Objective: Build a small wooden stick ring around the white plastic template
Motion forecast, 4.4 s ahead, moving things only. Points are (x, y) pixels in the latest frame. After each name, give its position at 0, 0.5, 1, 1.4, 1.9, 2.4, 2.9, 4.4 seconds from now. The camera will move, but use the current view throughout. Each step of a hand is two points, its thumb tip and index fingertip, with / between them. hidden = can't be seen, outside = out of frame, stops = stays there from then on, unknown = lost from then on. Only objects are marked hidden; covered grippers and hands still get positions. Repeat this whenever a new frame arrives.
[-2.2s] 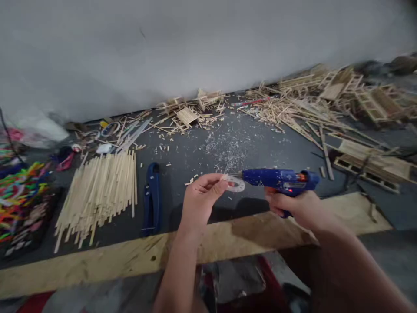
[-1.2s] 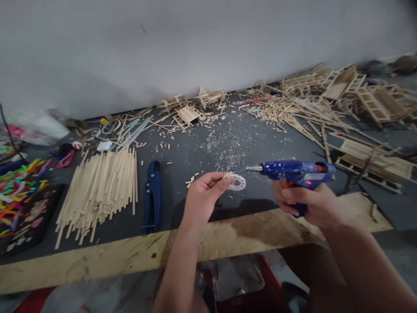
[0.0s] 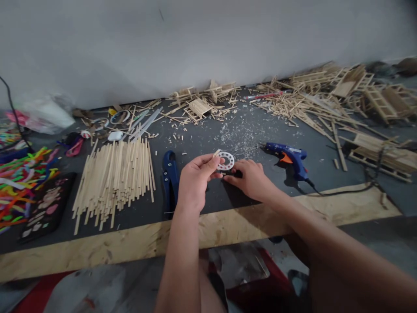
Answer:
white plastic ring template: (225, 161) (236, 167) (255, 177) (258, 177) (257, 178) (257, 178) (258, 169) (259, 169)
left hand: (218, 158)/(220, 156) (231, 164)/(233, 162) (253, 173)/(252, 171) (257, 174)/(256, 172) (258, 174)/(256, 172) (255, 174)/(254, 172) (256, 168)/(252, 164) (256, 164)/(256, 163)
right hand: (226, 177)/(225, 171) (245, 170)/(242, 172) (265, 168)/(260, 167) (266, 169)/(261, 168) (265, 170)/(262, 169) (265, 172)/(263, 157) (264, 171)/(260, 173) (265, 171)/(260, 170)

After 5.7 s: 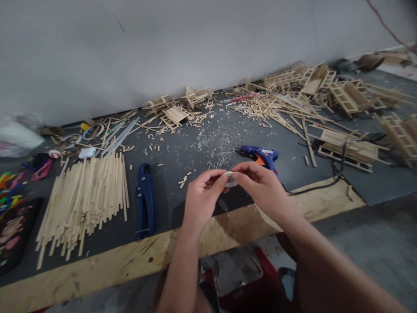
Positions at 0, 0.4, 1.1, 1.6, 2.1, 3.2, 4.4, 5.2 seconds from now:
right hand: (235, 174)/(232, 172) (235, 174)/(233, 175) (236, 175)/(233, 176) (237, 175)/(234, 177) (236, 175)/(233, 177) (233, 177)/(230, 178) (244, 180)/(234, 161) (238, 176)/(229, 176)

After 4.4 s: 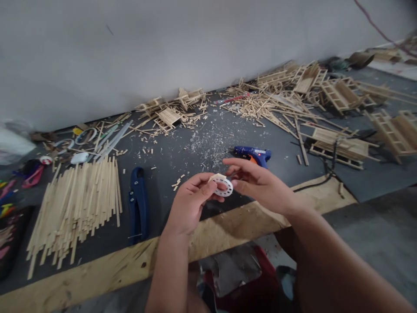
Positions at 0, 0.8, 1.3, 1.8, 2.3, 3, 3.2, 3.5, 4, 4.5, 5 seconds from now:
white plastic ring template: (222, 185) (222, 184) (221, 181) (221, 178) (220, 177) (206, 174) (203, 173) (203, 173) (205, 175) (206, 177) (209, 178)
blue hot glue gun: (254, 155) (254, 155) (254, 155) (254, 155) (254, 155) (254, 155) (254, 155) (254, 155) (262, 144) (267, 158) (261, 168)
short wooden stick piece: (222, 177) (223, 175) (222, 174) (222, 170) (220, 169) (205, 167) stops
left hand: (216, 183)/(220, 179) (219, 178)/(222, 174) (218, 175)/(223, 172) (219, 172)/(221, 170) (218, 171)/(220, 169) (202, 170)/(203, 166) (199, 170)/(200, 165) (198, 170)/(199, 165) (200, 173)/(202, 168) (200, 174)/(203, 170) (203, 174)/(204, 172)
right hand: (234, 183)/(225, 164) (228, 179)/(220, 179) (229, 175)/(223, 175) (229, 177)/(222, 179) (229, 171)/(226, 176) (231, 183)/(227, 187) (243, 191)/(238, 192) (277, 171)/(273, 176) (259, 163)/(264, 153) (252, 174)/(251, 172) (244, 182)/(250, 188)

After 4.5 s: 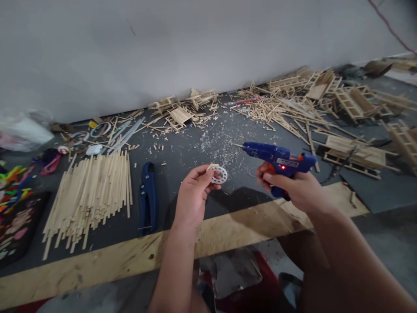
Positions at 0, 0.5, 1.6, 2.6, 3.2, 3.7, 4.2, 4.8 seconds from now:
white plastic ring template: (218, 175) (221, 176) (223, 175) (210, 169) (187, 159) (180, 162) (182, 165) (212, 173)
blue hot glue gun: (280, 160) (273, 169) (271, 170) (262, 150) stops
short wooden stick piece: (215, 165) (216, 165) (218, 164) (205, 160) (181, 152) (174, 155) (175, 157) (207, 164)
left hand: (213, 171)/(214, 168) (216, 172)/(216, 169) (217, 171)/(218, 168) (206, 166)/(207, 165) (183, 158)/(182, 158) (177, 162)/(176, 161) (178, 164)/(178, 162) (208, 170)/(208, 168)
right hand: (264, 174)/(262, 173) (255, 182)/(260, 189) (257, 184)/(260, 188) (274, 151)/(272, 155) (207, 197)/(200, 187) (191, 198)/(181, 191) (201, 191)/(193, 186) (233, 182)/(231, 183)

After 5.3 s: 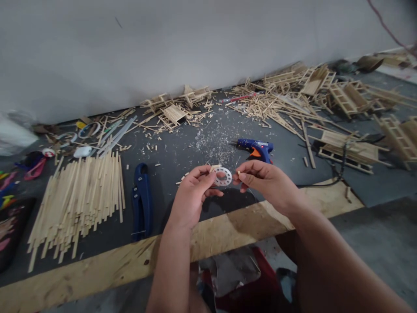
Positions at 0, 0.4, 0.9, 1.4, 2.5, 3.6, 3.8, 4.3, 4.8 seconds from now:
white plastic ring template: (222, 177) (225, 177) (223, 179) (228, 185) (231, 190) stops
short wooden stick piece: (217, 167) (219, 169) (219, 172) (223, 175) (227, 179) (227, 179) hidden hidden hidden
short wooden stick piece: (238, 173) (235, 173) (230, 178) stops
left hand: (218, 173)/(218, 170) (220, 174)/(220, 173) (218, 173)/(217, 169) (222, 177)/(219, 173) (227, 180)/(224, 179) (228, 181)/(227, 179) stops
right hand: (239, 175)/(236, 174) (236, 176)/(234, 176) (234, 179)/(232, 179) (235, 177)/(232, 177) (237, 177)/(234, 182) (237, 178)/(235, 183) (236, 176)/(234, 182) (236, 175)/(232, 178) (236, 175)/(233, 178)

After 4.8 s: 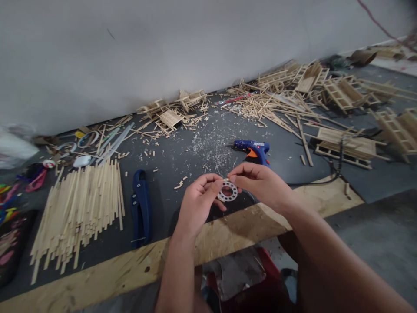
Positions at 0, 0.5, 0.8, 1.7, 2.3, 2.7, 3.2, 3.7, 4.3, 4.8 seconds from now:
white plastic ring template: (227, 191) (227, 191) (227, 191) (227, 191) (226, 185) (227, 182) (230, 178) (229, 178) (216, 173) (213, 173)
blue hot glue gun: (254, 149) (254, 149) (254, 149) (254, 149) (254, 149) (254, 149) (254, 149) (254, 149) (255, 150) (269, 144)
short wooden stick piece: hidden hidden hidden hidden (221, 176) (221, 175) (225, 175) (224, 175) (210, 166) (205, 167)
short wooden stick piece: (227, 180) (227, 179) (227, 179) (227, 181) (227, 175) (228, 172) (232, 170) (231, 170) (218, 164) (211, 164)
left hand: (223, 181)/(224, 183) (224, 181)/(225, 182) (224, 181)/(224, 181) (224, 182)/(225, 183) (222, 178)/(221, 176) (224, 181)/(220, 172) (210, 174)/(209, 175) (233, 184)/(228, 170) (217, 179)/(216, 172) (212, 176)/(213, 171)
right hand: (231, 179)/(229, 181) (232, 179)/(229, 180) (232, 179)/(228, 180) (231, 181)/(228, 183) (231, 182)/(229, 181) (233, 178)/(231, 178) (238, 174)/(234, 172) (237, 176)/(233, 172) (268, 156)/(270, 156) (253, 157)/(255, 152)

